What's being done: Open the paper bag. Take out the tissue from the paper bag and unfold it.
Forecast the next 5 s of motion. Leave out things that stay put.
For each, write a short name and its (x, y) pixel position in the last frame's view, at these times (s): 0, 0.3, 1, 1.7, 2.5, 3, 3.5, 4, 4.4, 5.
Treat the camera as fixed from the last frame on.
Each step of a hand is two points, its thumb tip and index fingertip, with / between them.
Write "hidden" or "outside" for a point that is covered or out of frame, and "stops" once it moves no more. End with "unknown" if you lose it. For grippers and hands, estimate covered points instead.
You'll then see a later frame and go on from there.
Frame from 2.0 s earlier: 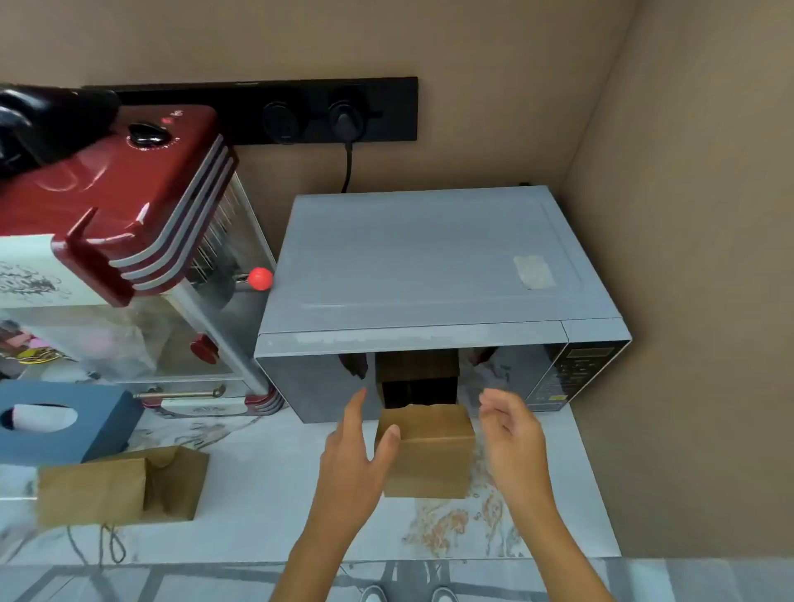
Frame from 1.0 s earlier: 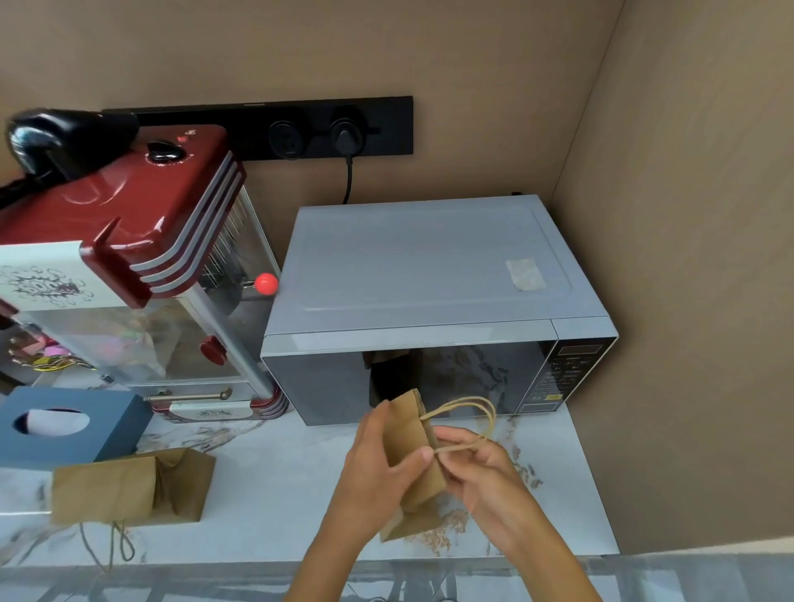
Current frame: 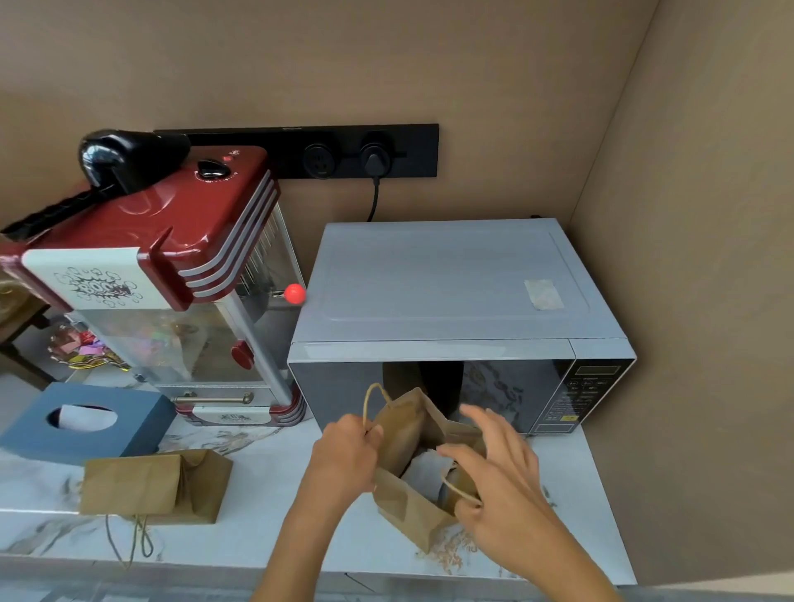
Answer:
brown paper bag with handles: (419, 472) (434, 471) (436, 478) (441, 469) (433, 494) (433, 494) (433, 494) (433, 494) (433, 494) (419, 464)
white tissue: (427, 473) (427, 473) (427, 473) (415, 484) (435, 418) (453, 421) (464, 385) (475, 417) (470, 391) (419, 430)
left hand: (376, 424)/(367, 451) (373, 438)/(383, 430) (371, 470)/(392, 431) (388, 474)/(395, 418) (386, 401)/(405, 403) (448, 393)/(441, 383) (431, 380)/(441, 378) (450, 389)/(447, 364) (450, 372)/(453, 380) (409, 440)/(397, 456)
right hand: (469, 499)/(432, 450) (439, 507)/(447, 431) (521, 494)/(493, 478) (464, 505)/(453, 493) (493, 413)/(458, 403) (504, 392)/(479, 381) (501, 383)/(486, 377) (485, 376)/(505, 340) (483, 380)/(458, 364) (427, 443)/(426, 435)

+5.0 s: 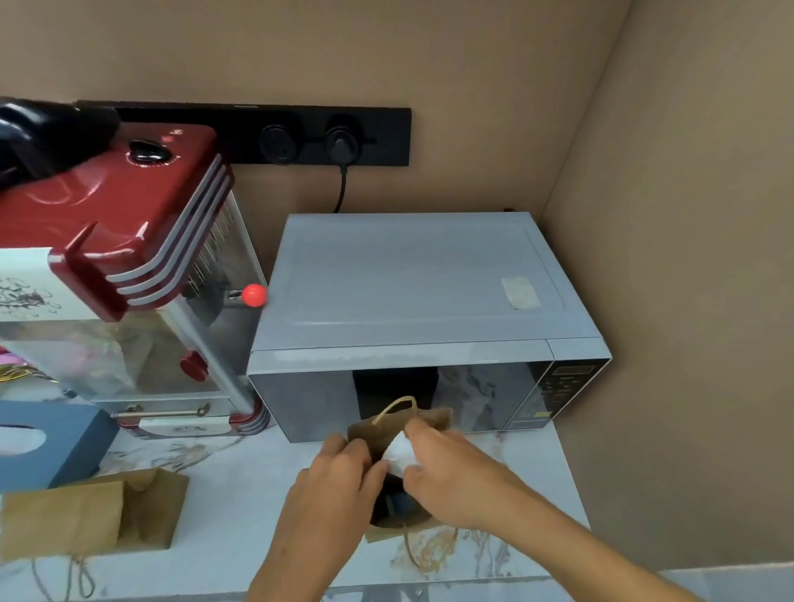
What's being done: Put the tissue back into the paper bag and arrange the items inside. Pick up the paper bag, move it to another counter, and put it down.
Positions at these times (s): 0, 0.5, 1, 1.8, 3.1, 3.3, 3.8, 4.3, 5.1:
brown paper bag with handles: (397, 482) (406, 477) (400, 474) (410, 473) (416, 479) (412, 479) (402, 471) (402, 476) (415, 492)
white tissue: (399, 454) (389, 500) hidden hidden hidden hidden hidden hidden hidden
paper cup: hidden hidden hidden hidden (403, 506) (391, 500) (387, 494) (393, 489) hidden
left hand: (385, 455)/(373, 473) (359, 508)/(377, 432) (357, 497)/(366, 427) (365, 486)/(370, 427) (368, 481)/(381, 428) (368, 487)/(382, 428) (385, 464)/(386, 416) (321, 497)/(330, 433) (370, 467)/(389, 465)
right hand: (406, 460)/(404, 451) (374, 475)/(372, 482) (387, 498)/(375, 482) (382, 502)/(385, 488) (424, 488)/(426, 484) (409, 495)/(405, 487) (400, 498)/(393, 490) (470, 418)/(449, 426) (457, 462)/(451, 474)

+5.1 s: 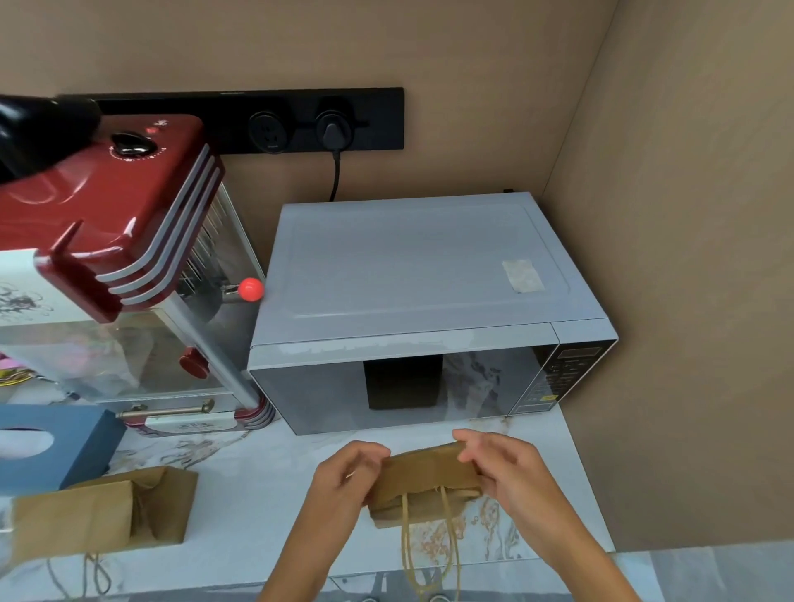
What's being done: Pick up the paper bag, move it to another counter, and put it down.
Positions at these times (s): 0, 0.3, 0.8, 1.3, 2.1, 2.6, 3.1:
brown paper bag with handles: (422, 482) (423, 491) (493, 551) outside outside outside outside
left hand: (376, 458)/(395, 455) (402, 493)/(403, 468) (456, 530)/(461, 536) outside outside outside outside
right hand: (463, 449)/(458, 461) (450, 497)/(440, 463) (523, 531)/(526, 545) outside outside outside outside

